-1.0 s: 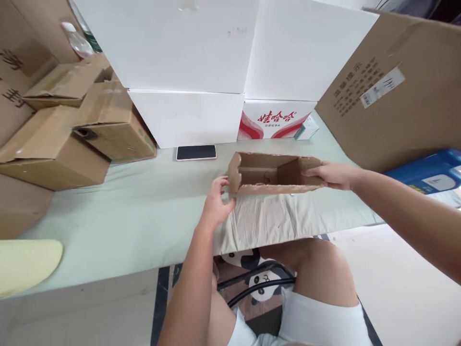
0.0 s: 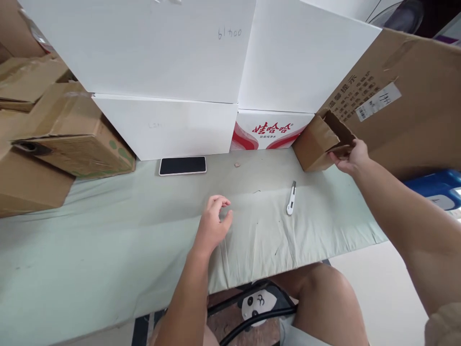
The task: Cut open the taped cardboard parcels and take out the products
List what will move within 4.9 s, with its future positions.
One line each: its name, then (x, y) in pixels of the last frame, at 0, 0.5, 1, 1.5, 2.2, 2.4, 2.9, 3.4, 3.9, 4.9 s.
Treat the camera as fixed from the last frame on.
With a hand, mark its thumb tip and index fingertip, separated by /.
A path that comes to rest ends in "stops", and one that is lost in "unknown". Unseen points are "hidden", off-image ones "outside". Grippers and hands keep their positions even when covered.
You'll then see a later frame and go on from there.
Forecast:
narrow cardboard box with scalloped flaps: (304, 152) (315, 136) stops
white utility knife: (291, 199) (291, 199) (291, 199) (291, 199) (291, 199) (291, 199) (291, 199) (291, 199) (294, 199) (312, 259)
cardboard parcel with green print: (78, 133) (78, 133) (78, 136) (88, 138) (91, 138) (93, 140) (166, 198) (238, 214) (244, 215) (265, 221)
left hand: (228, 212)/(231, 207) (217, 215)/(221, 209) (182, 221)/(187, 213) (165, 221)/(167, 222) (157, 220)/(158, 221) (151, 219)/(151, 221) (52, 256)/(46, 255) (177, 220)/(181, 192) (206, 216)/(199, 186) (229, 226)/(221, 199)

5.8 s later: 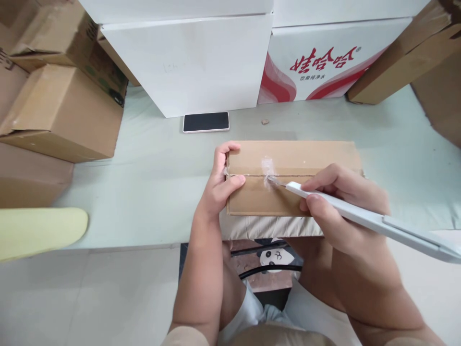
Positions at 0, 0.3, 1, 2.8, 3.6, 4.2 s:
white utility knife: (367, 219) (378, 215) (376, 210) hidden hidden hidden
cardboard parcel with green print: (292, 178) (293, 177) (295, 177) (308, 174) (333, 200) (362, 204)
left hand: (249, 175)/(237, 148) (245, 178)/(237, 148) (244, 178)/(237, 148) (238, 162)/(226, 146) (272, 188)/(272, 187) (252, 185)/(245, 187)
right hand: (304, 196)/(304, 200) (312, 194)/(312, 199) (306, 189)/(305, 192) (339, 163)/(334, 159) (358, 200)/(311, 190) (457, 178)/(423, 197)

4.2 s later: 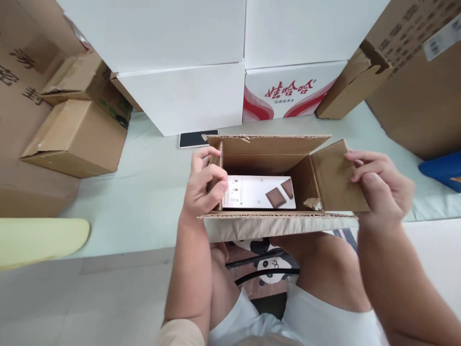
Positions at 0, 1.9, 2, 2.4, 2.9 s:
cardboard parcel with green print: (277, 185) (306, 203) stops
white Super Meal box: (259, 192) hidden hidden (309, 341) (268, 47)

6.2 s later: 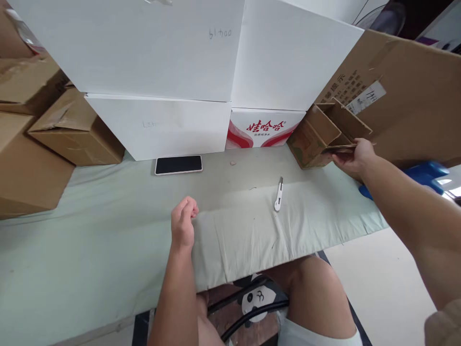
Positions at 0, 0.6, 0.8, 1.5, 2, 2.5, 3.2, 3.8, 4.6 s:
white utility knife: (279, 195) (279, 195) (279, 195) (279, 195) (279, 195) (279, 195) (351, 208) (296, 241) (294, 245)
slim taped cardboard parcel: (78, 130) (78, 130) (78, 130) (74, 145) (155, 214) (241, 223) (262, 224) (260, 225) (257, 227)
left hand: (192, 202)/(191, 215) (186, 204)/(184, 220) (166, 212)/(167, 231) (110, 232)/(131, 250) (63, 266)/(84, 262) (194, 217)/(194, 194) (230, 237)/(216, 207) (222, 245)/(220, 212) (222, 241)/(227, 221)

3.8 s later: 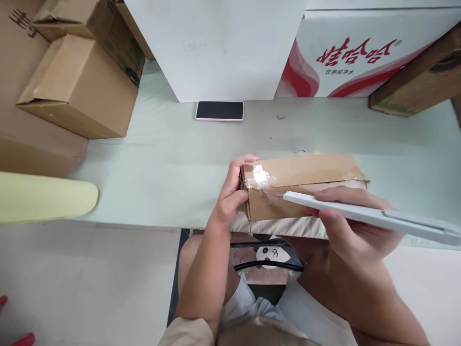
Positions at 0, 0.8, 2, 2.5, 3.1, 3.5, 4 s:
white utility knife: (371, 215) (356, 221) (383, 211) (368, 172) (359, 147) stops
slim taped cardboard parcel: (303, 185) (300, 185) (301, 187) (307, 187) (312, 191) stops
left hand: (250, 195)/(254, 161) (251, 190)/(261, 171) (252, 185)/(257, 170) (254, 173)/(232, 174) (250, 194)/(261, 188) (248, 197)/(255, 194) (279, 221)/(252, 199)
right hand: (313, 203)/(311, 198) (307, 210)/(301, 205) (365, 201)/(351, 200) unknown

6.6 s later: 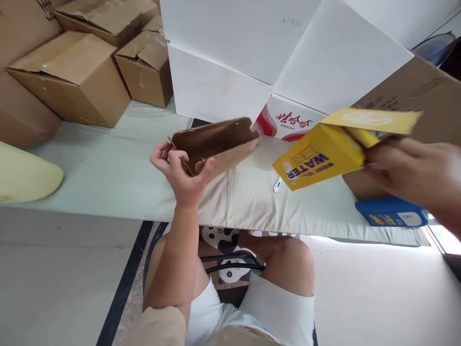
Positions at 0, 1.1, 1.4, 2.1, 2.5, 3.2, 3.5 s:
yellow product box: hidden (263, 172) (263, 171) (257, 185) (295, 133) (325, 159) (329, 167)
left hand: (215, 161)/(189, 164) (267, 189)/(265, 177) (264, 186)/(259, 177) (255, 187)/(244, 160) (296, 152)/(277, 136) (279, 168)/(276, 172) (266, 184)/(266, 190)

